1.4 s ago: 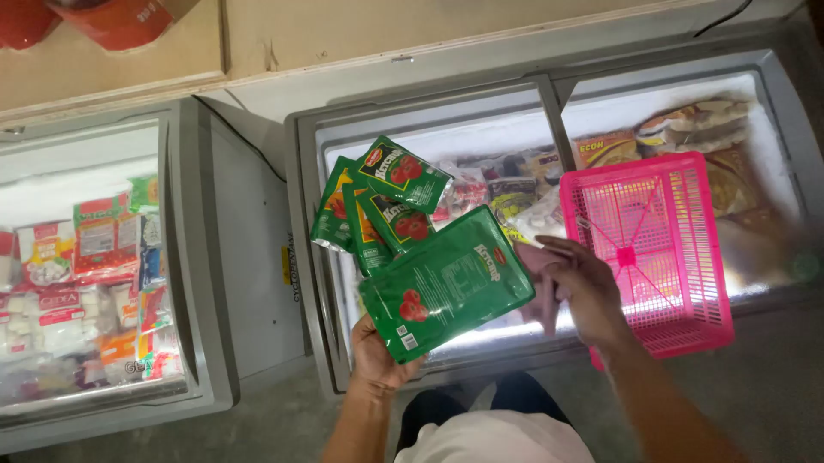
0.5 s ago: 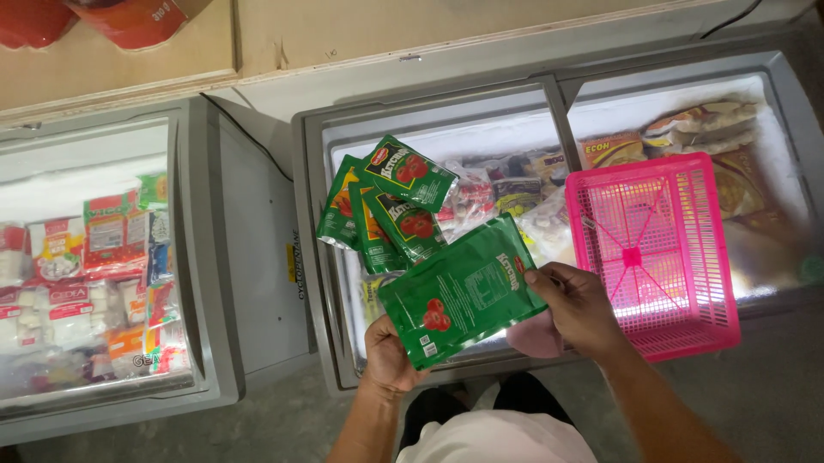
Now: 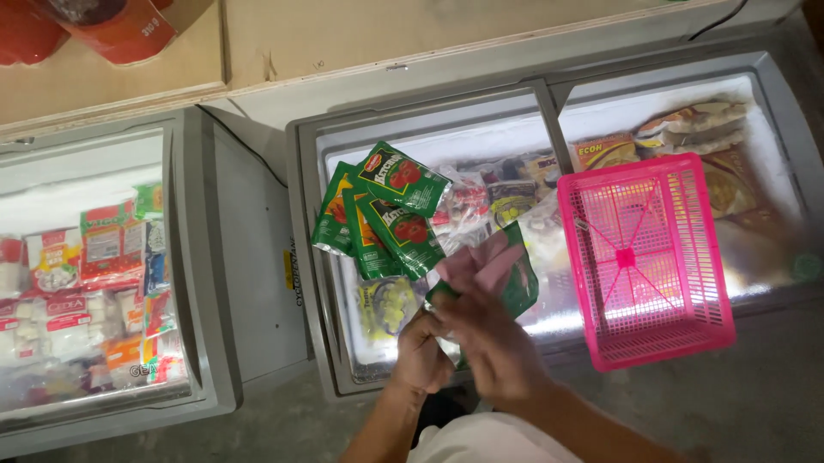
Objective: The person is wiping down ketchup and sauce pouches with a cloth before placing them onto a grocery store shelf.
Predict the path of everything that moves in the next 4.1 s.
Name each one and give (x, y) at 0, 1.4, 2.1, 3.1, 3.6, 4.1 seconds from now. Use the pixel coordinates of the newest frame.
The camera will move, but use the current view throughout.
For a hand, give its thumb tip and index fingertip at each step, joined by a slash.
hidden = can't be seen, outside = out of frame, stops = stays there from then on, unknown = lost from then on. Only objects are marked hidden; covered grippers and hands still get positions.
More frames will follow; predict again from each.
green ketchup pouch: (489, 283) (464, 303) (463, 299) (506, 301) (507, 330) (543, 263)
pink cloth: (482, 266) (496, 246) (509, 258) (457, 284) (458, 370) (579, 364)
left hand: (439, 325)/(448, 303) (423, 318)/(448, 303) (412, 308)/(437, 303) (482, 365)/(528, 331) (445, 261)/(465, 264) (504, 183)/(535, 178)
right hand: (458, 332)/(439, 310) (503, 284)/(490, 253) (528, 277)/(521, 245) (554, 254)/(494, 257) (544, 260)/(483, 281) (577, 300)/(527, 292)

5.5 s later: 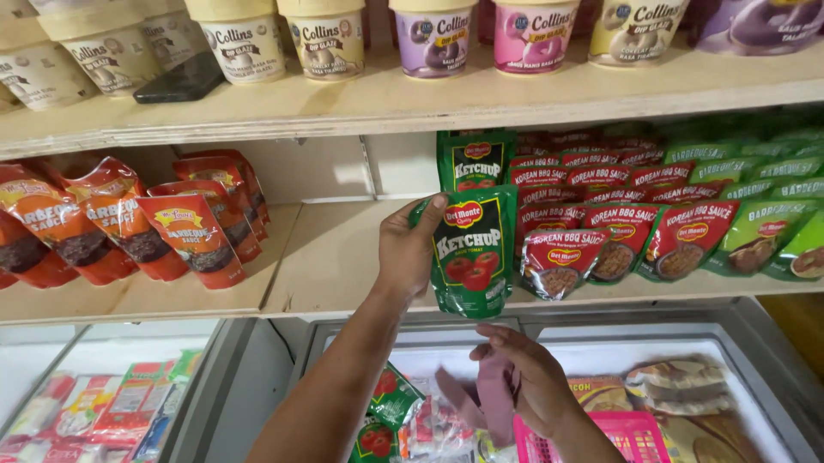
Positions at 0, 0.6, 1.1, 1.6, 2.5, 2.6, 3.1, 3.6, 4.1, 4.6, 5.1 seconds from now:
green ketchup pouch: (472, 252) (478, 194) (480, 198) (477, 196) (486, 188) (490, 214) stops
green ketchup pouch: (375, 441) (375, 441) (375, 441) (375, 441) (375, 441) (375, 441) (375, 441) (375, 441) (385, 425) (386, 439) (380, 436)
pink cloth: (487, 396) (498, 365) (501, 369) (501, 372) (506, 377) (515, 388) (493, 446) outside outside outside outside
left hand: (440, 199)/(453, 198) (467, 141)/(471, 144) (476, 157)/(457, 146) (482, 220)/(453, 197) (483, 228)/(442, 191) (476, 242)/(438, 205) (460, 386)/(457, 383) (412, 454)/(410, 457) (395, 460)/outside outside outside
right hand: (500, 342)/(482, 331) (480, 334)/(483, 296) (476, 334)/(484, 294) (476, 337)/(482, 293) (487, 334)/(487, 294) (494, 341)/(492, 304) (469, 401)/(465, 377) (441, 456)/(435, 445) outside outside outside/(407, 462)

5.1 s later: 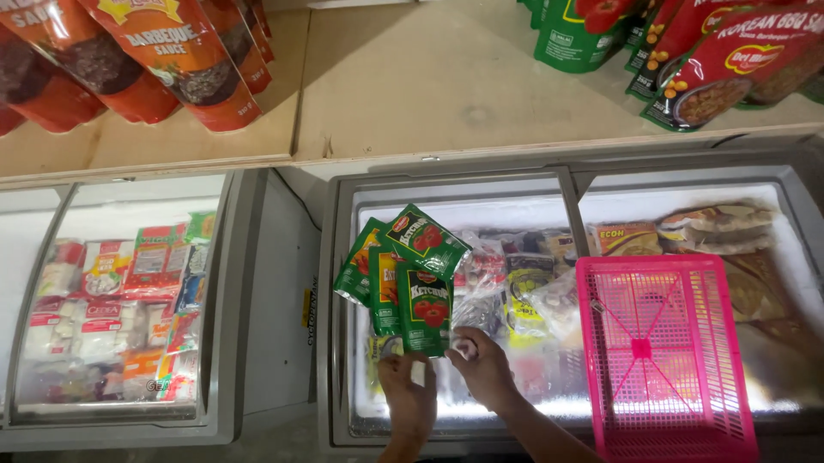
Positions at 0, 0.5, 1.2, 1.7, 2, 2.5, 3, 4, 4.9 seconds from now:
green ketchup pouch: (427, 310) (435, 318) (440, 319) (450, 336) (441, 337) (432, 336) (436, 337) (447, 357) (454, 351)
pink cloth: (466, 349) (472, 358) (482, 371) (558, 380) (544, 376) (523, 370) (508, 360) hidden hidden
left hand: (429, 366)/(423, 360) (439, 375)/(439, 336) (431, 349)/(435, 320) (428, 347)/(430, 326) (449, 352)/(415, 331) (439, 358)/(446, 364) (429, 354)/(434, 360) (434, 366)/(442, 365) (439, 359)/(444, 344)
right hand: (447, 354)/(455, 331) (447, 382)/(469, 346) (473, 342)/(474, 335) (478, 355)/(489, 353) (463, 359)/(478, 364) (449, 362)/(462, 365) (444, 362)/(458, 371) (463, 349)/(460, 335) (477, 358)/(478, 344)

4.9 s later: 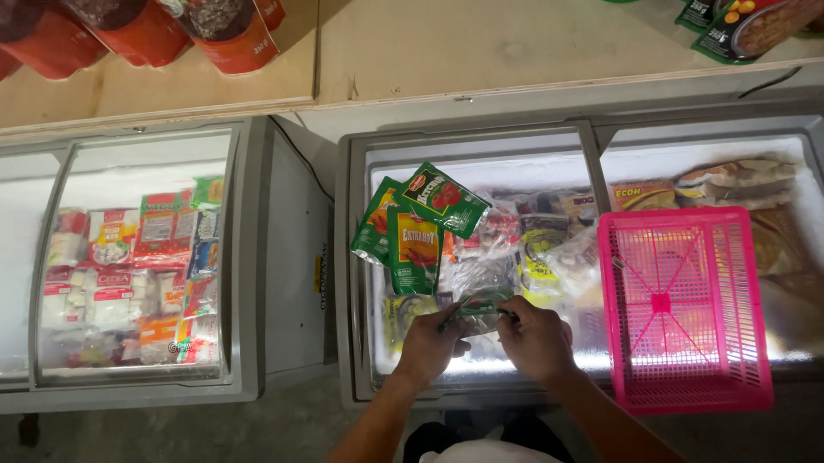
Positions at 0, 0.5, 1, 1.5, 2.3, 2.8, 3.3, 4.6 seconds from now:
green ketchup pouch: (479, 313) (474, 324) (487, 314) (491, 322) (496, 324) (493, 321) (515, 314) (479, 285)
left hand: (461, 322)/(465, 307) (443, 321)/(446, 305) (451, 316)/(474, 304) (430, 304)/(458, 299) (438, 307)/(450, 280) (438, 307)/(450, 288) (449, 321)/(459, 313) (415, 299)/(426, 280)
right hand: (501, 320)/(502, 307) (489, 341)/(490, 326) (478, 356)/(479, 336) (563, 272)/(536, 275) (573, 267)/(562, 276) (564, 274)/(554, 301) (586, 257)/(569, 270) (556, 302)/(557, 338)

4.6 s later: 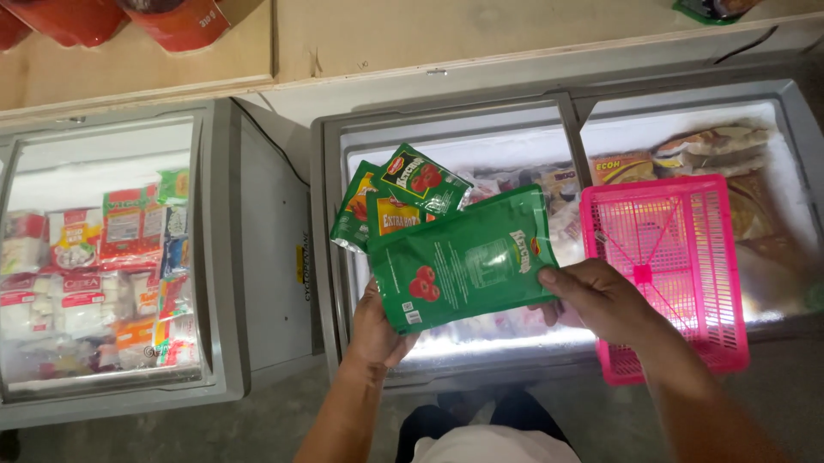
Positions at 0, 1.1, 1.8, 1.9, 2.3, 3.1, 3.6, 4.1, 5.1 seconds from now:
green ketchup pouch: (463, 261) (483, 269) (505, 262) (506, 261) (497, 305) (489, 287) (483, 323) (472, 290) (491, 319)
pink cloth: (546, 310) (565, 314) (573, 303) (574, 302) (579, 296) (482, 255) (478, 303) (454, 331) (504, 255)
left hand: (398, 280)/(409, 259) (402, 278)/(427, 268) (448, 304)/(465, 275) (444, 309)/(468, 276) (424, 301)/(520, 281) (430, 277)/(494, 269) (420, 307)/(494, 283) (416, 292)/(480, 292) (451, 299)/(502, 283)
right hand: (542, 273)/(545, 308) (559, 248)/(545, 262) (586, 234)/(573, 245) (588, 236)/(575, 244) (547, 247)/(553, 264) (458, 326)/(442, 295) (501, 289)/(486, 266) (458, 371)/(470, 352) (503, 279)/(500, 242)

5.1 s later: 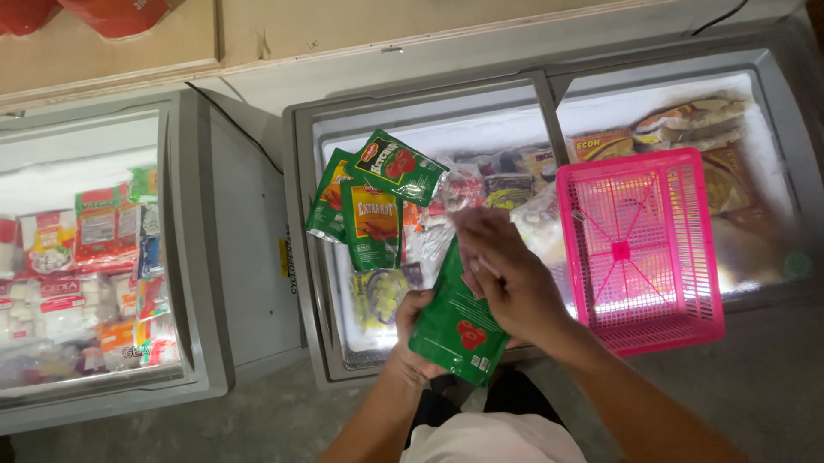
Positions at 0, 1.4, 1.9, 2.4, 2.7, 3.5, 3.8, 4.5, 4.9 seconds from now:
green ketchup pouch: (469, 309) (458, 276) (456, 288) (462, 280) (475, 275) (488, 272) (478, 283) (483, 293) (460, 295)
pink cloth: (476, 244) (412, 310) (511, 226) (467, 268) (429, 297) (501, 266) (522, 256) (491, 240) (482, 247)
left hand: (427, 291)/(480, 272) (422, 258)/(483, 259) (412, 270)/(476, 253) (424, 260)/(477, 255) (430, 256)/(481, 250) (443, 245)/(424, 219) (432, 255)/(475, 253) (448, 276)/(479, 277) (420, 262)/(459, 260)
right hand: (477, 269)/(472, 232) (442, 349)/(421, 332) (529, 221)/(517, 206) (516, 263)/(504, 238) (456, 350)/(429, 337) (512, 266)/(486, 252) (501, 269)/(491, 247) (495, 270)/(488, 246) (481, 268)/(478, 249)

